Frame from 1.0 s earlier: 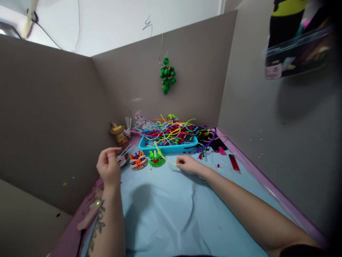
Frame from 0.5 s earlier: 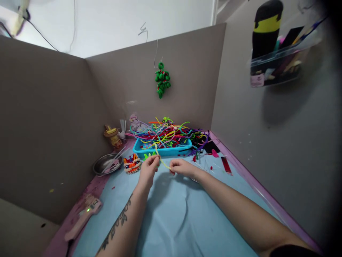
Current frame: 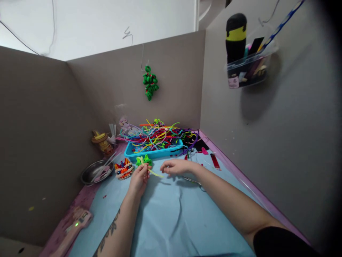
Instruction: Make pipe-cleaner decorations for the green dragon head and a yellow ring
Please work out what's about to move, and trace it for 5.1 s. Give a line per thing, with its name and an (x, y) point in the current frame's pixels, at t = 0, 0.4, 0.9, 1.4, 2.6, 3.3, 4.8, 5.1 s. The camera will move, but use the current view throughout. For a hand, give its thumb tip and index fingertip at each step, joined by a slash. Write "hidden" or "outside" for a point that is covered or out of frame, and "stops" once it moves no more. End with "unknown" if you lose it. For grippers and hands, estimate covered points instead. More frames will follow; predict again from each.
pale green pipe cleaner: (152, 172) (157, 175) (158, 172) stops
yellow pipe cleaners: hidden hidden hidden (159, 141) (145, 144) (135, 170) (148, 172) (137, 170)
left hand: (148, 165)/(148, 165) (154, 168)/(153, 168) (159, 171)/(160, 171) (159, 171)/(159, 172) (155, 165)/(152, 161) (132, 170)/(131, 165) (148, 171)/(150, 167) (144, 170)/(146, 166)
right hand: (165, 170)/(163, 170) (208, 128)/(204, 130) (179, 132)/(179, 134) (168, 124)/(166, 125) (163, 144)/(164, 149) (161, 137)/(157, 138) (162, 157)/(158, 158) (164, 171)/(160, 172)

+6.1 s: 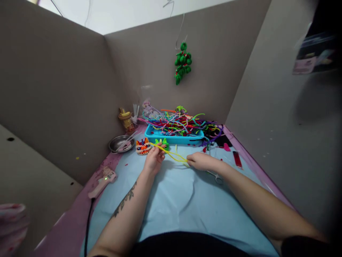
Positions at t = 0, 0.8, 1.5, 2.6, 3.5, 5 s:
yellow pipe cleaners: (168, 153) (188, 205) (191, 207) (190, 204) (184, 151) (164, 159)
left hand: (159, 148)/(160, 147) (178, 160)/(180, 165) (180, 161)/(182, 168) (178, 160)/(179, 166) (177, 159)/(179, 163) (158, 150)/(158, 147)
right hand: (190, 163)/(192, 167) (179, 157)/(178, 157) (179, 158)/(180, 160) (180, 159)/(175, 154) unknown

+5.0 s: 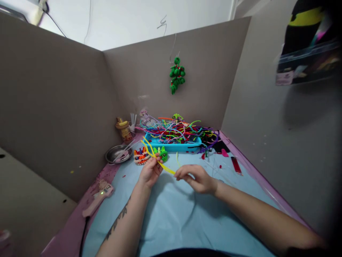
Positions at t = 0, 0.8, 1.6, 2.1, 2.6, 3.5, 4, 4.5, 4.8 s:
yellow pipe cleaners: (164, 167) (178, 181) (184, 184) (175, 193) (178, 189) (172, 191) (174, 193) (186, 155) (187, 157)
left hand: (157, 158)/(158, 154) (168, 161)/(170, 165) (183, 167)/(183, 176) (178, 170)/(174, 179) (180, 168)/(183, 174) (176, 165)/(177, 173) (179, 168)/(182, 177) (181, 173)/(181, 171) (184, 177)/(182, 171)
right hand: (184, 179)/(180, 180) (185, 155)/(187, 156) (180, 163)/(179, 164) (179, 166)/(175, 164) (179, 164)/(177, 164) (180, 164)/(174, 163) (179, 165)/(180, 169) (198, 141)/(198, 143) (197, 141)/(198, 143)

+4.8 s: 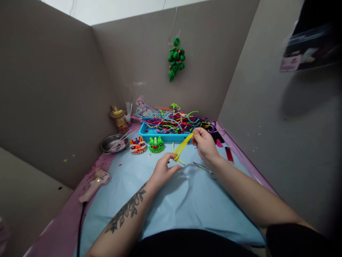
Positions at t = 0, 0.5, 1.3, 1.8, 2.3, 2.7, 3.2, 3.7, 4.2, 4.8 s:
yellow pipe cleaners: (182, 146) (181, 145) (182, 146) (179, 144) (182, 146) (182, 149) (182, 146) (183, 146) (184, 150) (184, 162)
left hand: (178, 165)/(177, 160) (173, 160)/(174, 160) (174, 158)/(173, 162) (168, 156)/(167, 156) (172, 156)/(172, 161) (175, 163)/(173, 166) (175, 161)/(172, 162) (178, 162)/(173, 162) (182, 167)/(177, 165) (181, 169)/(180, 155)
right hand: (193, 130)/(193, 133) (192, 131)/(194, 135) (191, 131)/(192, 135) (190, 131)/(191, 136) (192, 132)/(192, 136) (189, 133)/(190, 137) (191, 130)/(192, 136) (193, 130)/(192, 134) (188, 135)/(190, 138) (179, 150)/(178, 151)

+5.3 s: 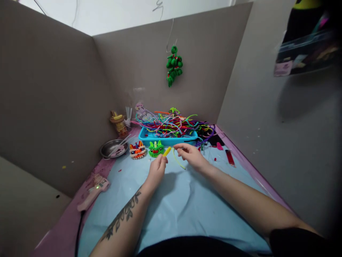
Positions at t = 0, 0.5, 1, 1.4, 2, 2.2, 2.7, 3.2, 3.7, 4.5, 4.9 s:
yellow pipe cleaners: (166, 154) (172, 170) (177, 173) (176, 179) (167, 171) (166, 170) (162, 170) (162, 172) (162, 172) (170, 168) (171, 167)
small metal scissors: (209, 174) (209, 174) (209, 174) (209, 174) (209, 174) (209, 174) (207, 179) (213, 190) (203, 181) (183, 182) (183, 179)
left hand: (167, 158)/(167, 165) (174, 161)/(173, 169) (181, 166)/(182, 176) (177, 162)/(182, 168) (169, 158)/(170, 165) (167, 157)/(167, 163) (163, 156)/(164, 162) (163, 158)/(163, 164) (163, 158)/(165, 164) (171, 166)/(175, 169) (172, 167)/(175, 171)
right hand: (177, 152)/(174, 149) (177, 152)/(176, 153) (177, 153)/(179, 157) (177, 155)/(179, 158) (200, 140)/(197, 139) (215, 165)/(215, 167) (218, 180)/(214, 179) (226, 190)/(220, 188) (212, 177)/(210, 179) (200, 182)/(177, 199) (197, 178)/(177, 198)

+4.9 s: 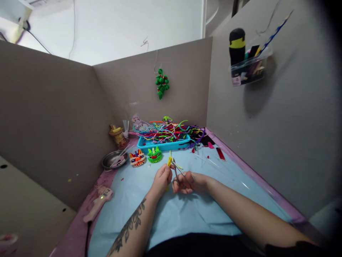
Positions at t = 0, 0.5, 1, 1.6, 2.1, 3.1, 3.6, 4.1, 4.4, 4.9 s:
yellow pipe cleaners: (169, 166) (171, 167) (171, 166) (170, 167) (173, 169) (166, 164) (170, 166) (172, 167) (173, 169) (175, 172)
small metal scissors: (179, 173) (179, 172) (179, 173) (179, 173) (180, 176) (184, 166) (179, 176) (181, 175) (182, 177) (182, 178)
left hand: (169, 166)/(173, 170) (173, 169)/(177, 173) (172, 168)/(175, 171) (172, 169)/(175, 172) (174, 171)/(177, 175) (167, 165)/(171, 166) (169, 167)/(175, 171) (171, 169)/(177, 175) (173, 172)/(177, 178) (174, 177)/(175, 184)
right hand: (190, 170)/(176, 193) (184, 181)/(178, 186) (190, 174)/(180, 183) (179, 177)/(180, 184) (190, 182)/(175, 185) (197, 164)/(182, 177) (191, 175)/(181, 193) (191, 175)/(182, 190) (188, 183)/(183, 189) (189, 183)/(179, 186)

